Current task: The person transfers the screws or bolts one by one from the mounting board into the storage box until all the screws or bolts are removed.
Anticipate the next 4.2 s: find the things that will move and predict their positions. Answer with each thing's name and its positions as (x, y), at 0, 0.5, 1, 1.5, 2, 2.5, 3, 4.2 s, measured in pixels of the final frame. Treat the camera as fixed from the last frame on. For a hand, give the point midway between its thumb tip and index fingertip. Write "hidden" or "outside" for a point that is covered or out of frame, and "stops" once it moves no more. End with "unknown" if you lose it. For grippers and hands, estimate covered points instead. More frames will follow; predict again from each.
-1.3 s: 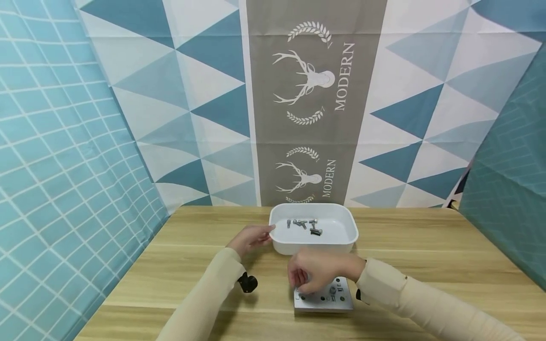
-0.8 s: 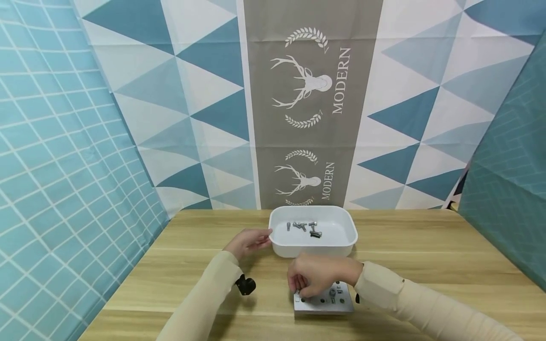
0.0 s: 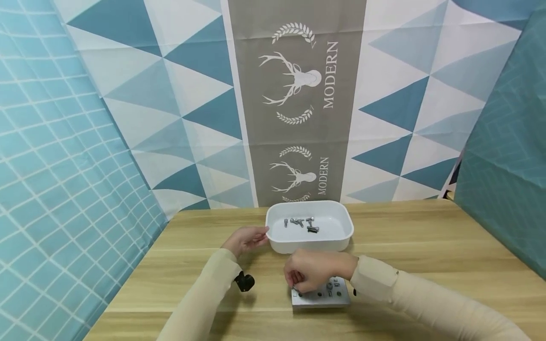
small silver screw: hidden (294, 285) (296, 276) (297, 258) (299, 242) (301, 230) (300, 223) (300, 210)
right hand: (291, 289) (292, 285) (291, 274) (295, 258) (297, 240) (298, 229) (298, 222) (297, 208)

